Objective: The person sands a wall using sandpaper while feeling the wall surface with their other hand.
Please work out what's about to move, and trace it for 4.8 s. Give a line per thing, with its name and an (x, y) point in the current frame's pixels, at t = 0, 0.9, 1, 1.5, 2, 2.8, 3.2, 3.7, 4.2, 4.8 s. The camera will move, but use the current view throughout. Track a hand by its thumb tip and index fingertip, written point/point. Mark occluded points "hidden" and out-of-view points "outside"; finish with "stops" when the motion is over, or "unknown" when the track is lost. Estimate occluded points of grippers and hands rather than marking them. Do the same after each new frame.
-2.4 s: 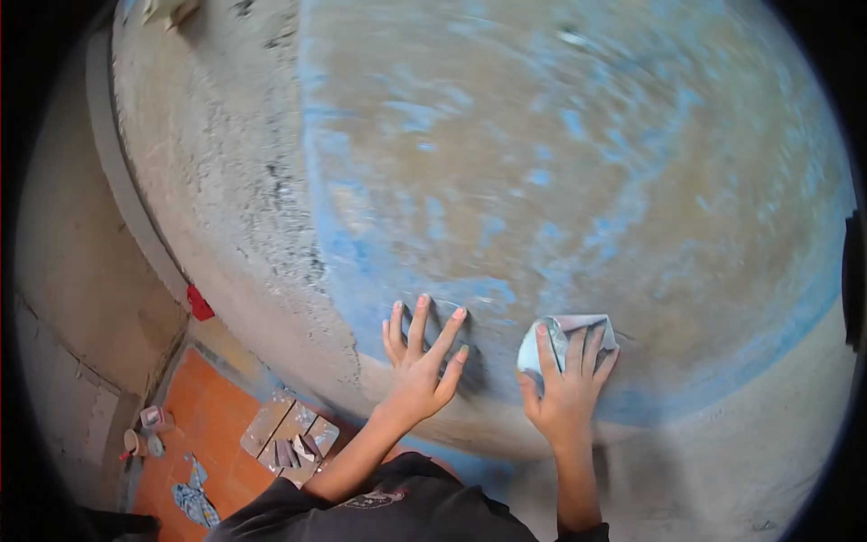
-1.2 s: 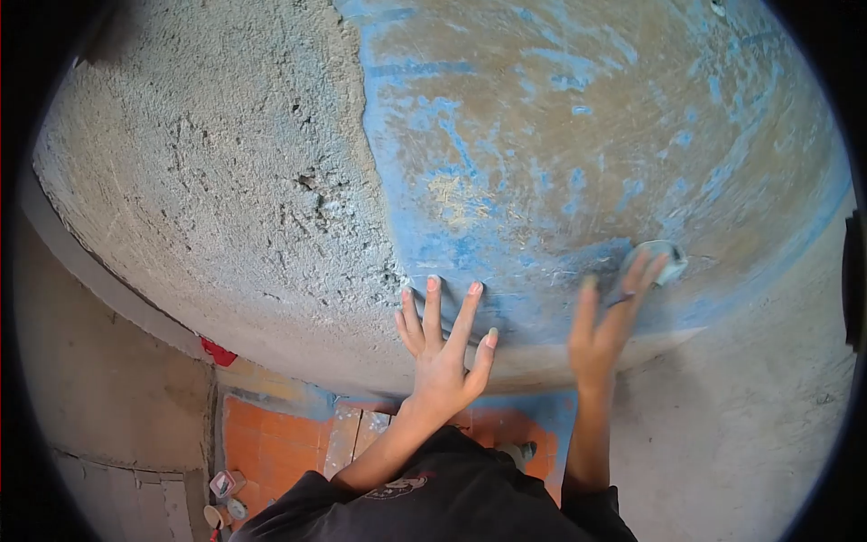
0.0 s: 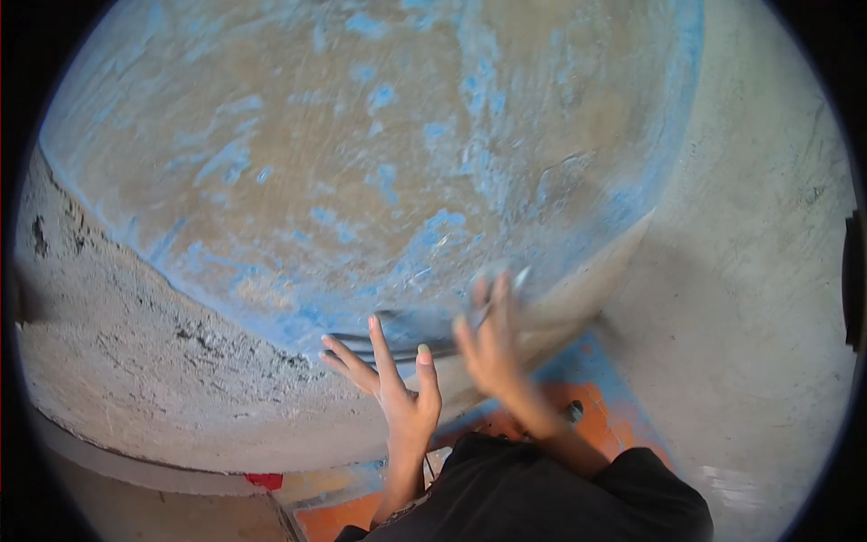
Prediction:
folded pale blue sandpaper: (497, 289) (606, 217) (599, 228) (657, 177) (676, 111) (521, 186) (417, 327) (424, 332) (460, 316) (580, 236)
right hand: (459, 326)/(483, 280) (576, 249)/(594, 217) (581, 248)/(597, 214) (637, 193)/(648, 163) (650, 137)/(662, 103) (496, 249)/(488, 189) (407, 367)/(385, 328) (416, 365)/(393, 334) (431, 352)/(438, 309) (535, 262)/(565, 232)

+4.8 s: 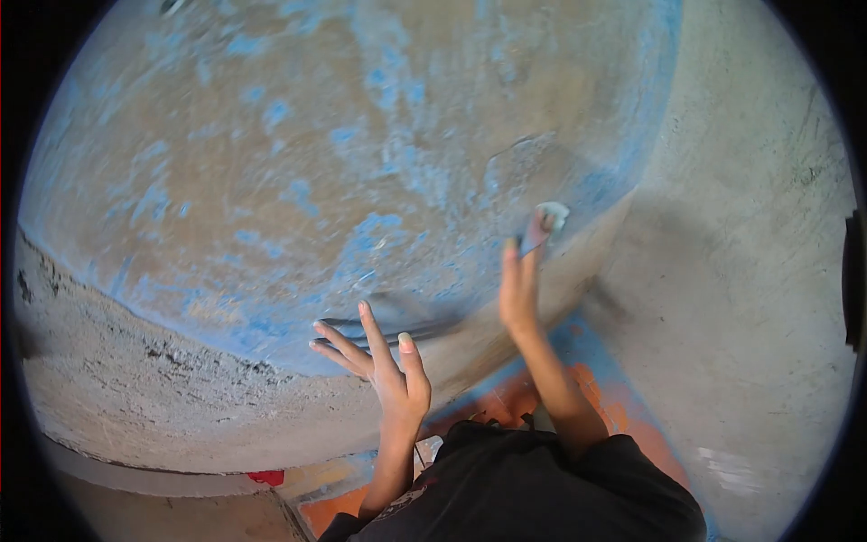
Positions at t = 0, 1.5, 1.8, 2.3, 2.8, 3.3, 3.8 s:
folded pale blue sandpaper: (545, 224) (621, 159) (656, 69) (620, 94) (526, 90) (318, 253) (311, 334)
left hand: (401, 339)/(361, 305) (605, 189)/(577, 157) (600, 196)/(568, 165) (526, 236)/(486, 205) (386, 336)/(342, 311) (337, 391)/(295, 366) (317, 407)/(279, 379)
right hand: (494, 254)/(529, 219) (607, 184)/(604, 151) (636, 92)/(638, 59) (586, 127)/(603, 79) (468, 144)/(506, 73) (318, 321)/(286, 260) (317, 377)/(285, 338)

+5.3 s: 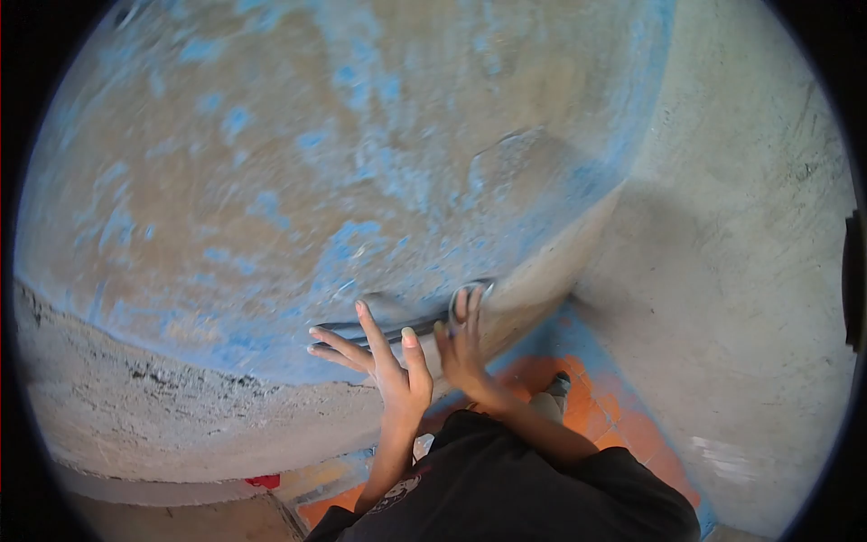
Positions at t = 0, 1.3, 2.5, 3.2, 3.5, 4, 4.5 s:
folded pale blue sandpaper: (470, 302) (639, 123) (646, 39) (421, 261) (327, 203) (324, 274) (352, 317)
left hand: (406, 335)/(360, 304) (589, 191)/(556, 157) (555, 209)/(515, 179) (360, 343)/(312, 323) (336, 378)/(287, 357) (325, 391)/(276, 369) (328, 391)/(277, 365)
right hand: (437, 326)/(464, 291) (617, 143)/(628, 110) (618, 65)/(629, 28) (400, 302)/(395, 238) (306, 272)/(289, 185) (319, 330)/(284, 276) (343, 360)/(320, 318)

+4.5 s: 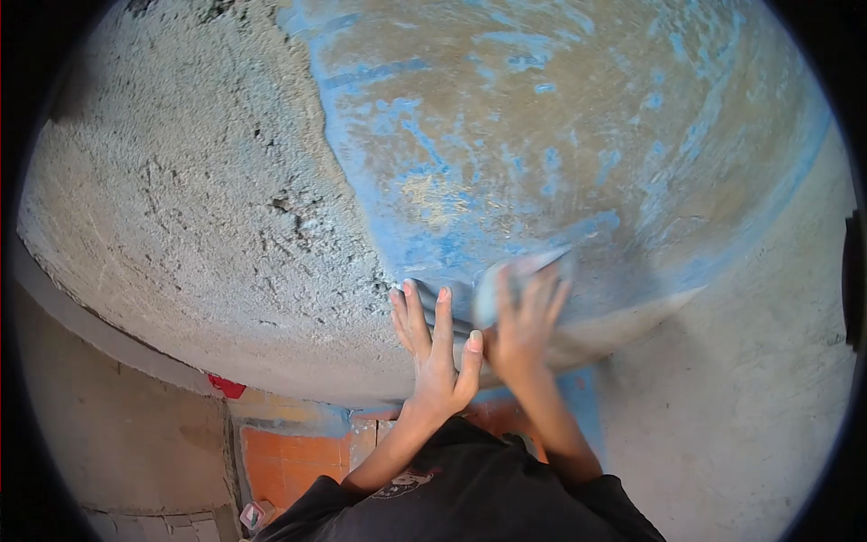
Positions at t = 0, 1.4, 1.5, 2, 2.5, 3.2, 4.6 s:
folded pale blue sandpaper: (522, 283) (621, 305) (592, 313) (673, 292) (728, 252) (753, 179) (505, 38)
left hand: (474, 338)/(442, 289) (552, 323)/(542, 278) (575, 315)/(566, 270) (667, 286)/(665, 247) (684, 270)/(682, 236) (638, 250)/(640, 215) (506, 308)/(485, 261)
right hand: (481, 318)/(496, 269) (602, 299)/(627, 292) (564, 317)/(601, 300) (661, 293)/(679, 280) (709, 261)/(730, 238) (734, 205)/(750, 169) (534, 130)/(452, 47)

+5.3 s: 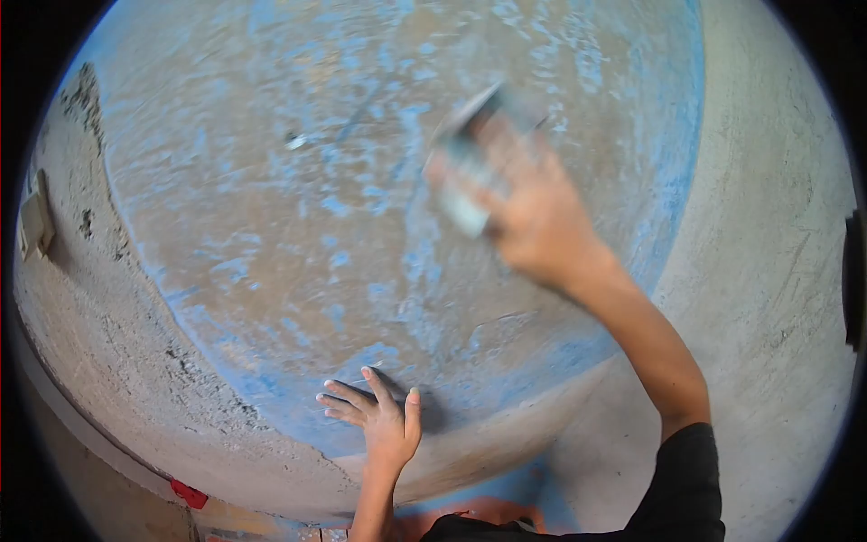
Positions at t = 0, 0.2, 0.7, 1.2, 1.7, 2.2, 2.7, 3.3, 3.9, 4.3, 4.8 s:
folded pale blue sandpaper: (485, 157) (523, 202) (631, 253) (654, 237) (662, 232) (678, 199) (677, 194) (675, 198) (614, 237) (542, 278) (421, 209)
left hand: (412, 394)/(361, 368) (457, 378)/(405, 353) (555, 358)/(523, 327) (576, 345)/(541, 323) (573, 347)/(538, 324) unknown
right hand: (476, 219)/(434, 172) (510, 261)/(484, 220) (604, 278)/(618, 237) (630, 259)/(652, 216) (638, 251)/(658, 214) (656, 213)/(674, 180) (654, 213)/(670, 179) (650, 223)/(670, 185) (612, 257)/(620, 211) (546, 312)/(520, 288) (410, 271)/(376, 208)

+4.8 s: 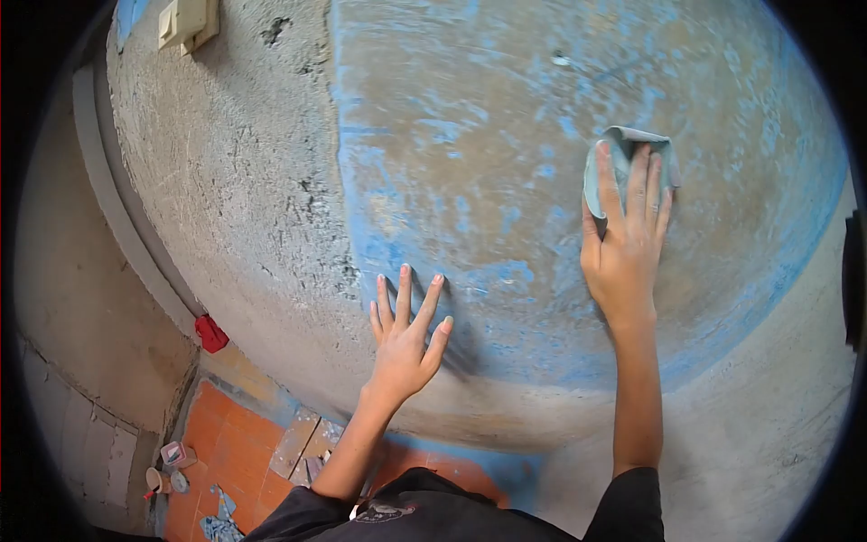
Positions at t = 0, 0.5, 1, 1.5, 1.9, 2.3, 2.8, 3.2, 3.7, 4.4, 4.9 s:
folded pale blue sandpaper: (626, 169) (510, 252) (523, 211) (527, 196) (562, 214) (537, 289) (559, 311) (616, 336) (662, 351) (700, 357) (696, 357)
right hand: (587, 214)/(599, 148) (501, 288)/(489, 225) (472, 258)/(478, 192) (485, 234)/(506, 170) (492, 253)/(493, 199) (504, 301)/(522, 265) (517, 323)/(546, 288) (556, 335)/(597, 318) (622, 358)/(652, 337) (667, 366)/(689, 343) (666, 363)/(683, 345)

